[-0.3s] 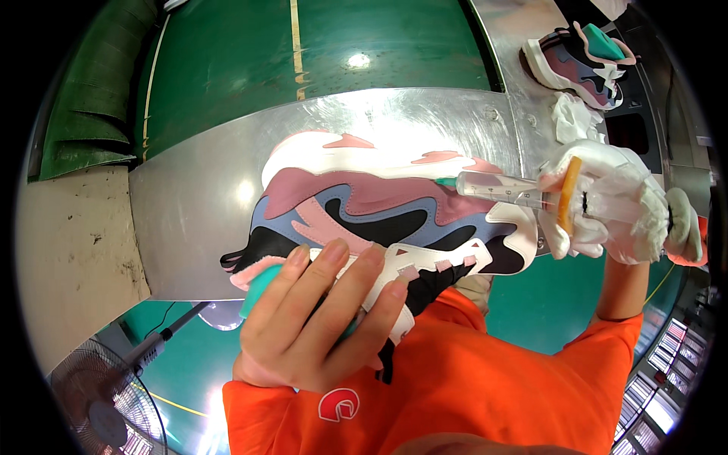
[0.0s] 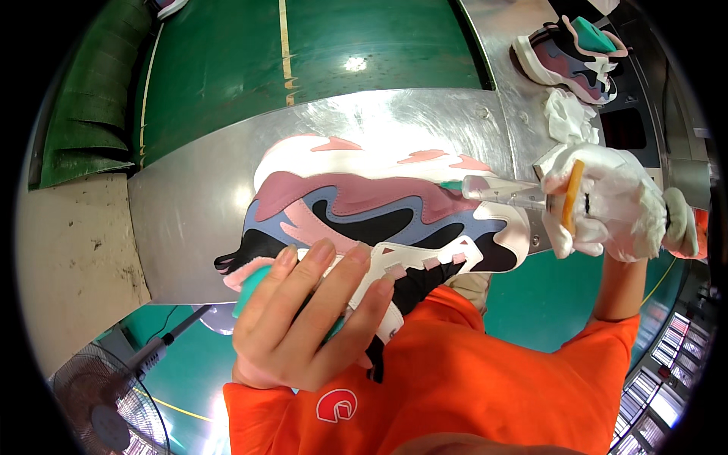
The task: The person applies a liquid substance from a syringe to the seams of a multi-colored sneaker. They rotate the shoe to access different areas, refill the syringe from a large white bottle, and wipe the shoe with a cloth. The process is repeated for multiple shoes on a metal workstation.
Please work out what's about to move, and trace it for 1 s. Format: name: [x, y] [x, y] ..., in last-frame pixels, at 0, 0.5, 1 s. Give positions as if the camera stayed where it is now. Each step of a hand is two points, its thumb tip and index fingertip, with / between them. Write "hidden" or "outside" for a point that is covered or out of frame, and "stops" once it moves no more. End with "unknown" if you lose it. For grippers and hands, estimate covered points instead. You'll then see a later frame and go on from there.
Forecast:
multi-colored sneaker: [373, 223] [385, 227] [398, 222]
clear syringe with green tip: [514, 192] [541, 197] [559, 212]
left hand: [372, 316]/[373, 282] [353, 290]/[372, 281] [350, 284]/[371, 274]
right hand: [615, 195]/[551, 191] [636, 213]/[568, 200] [636, 225]/[580, 213]

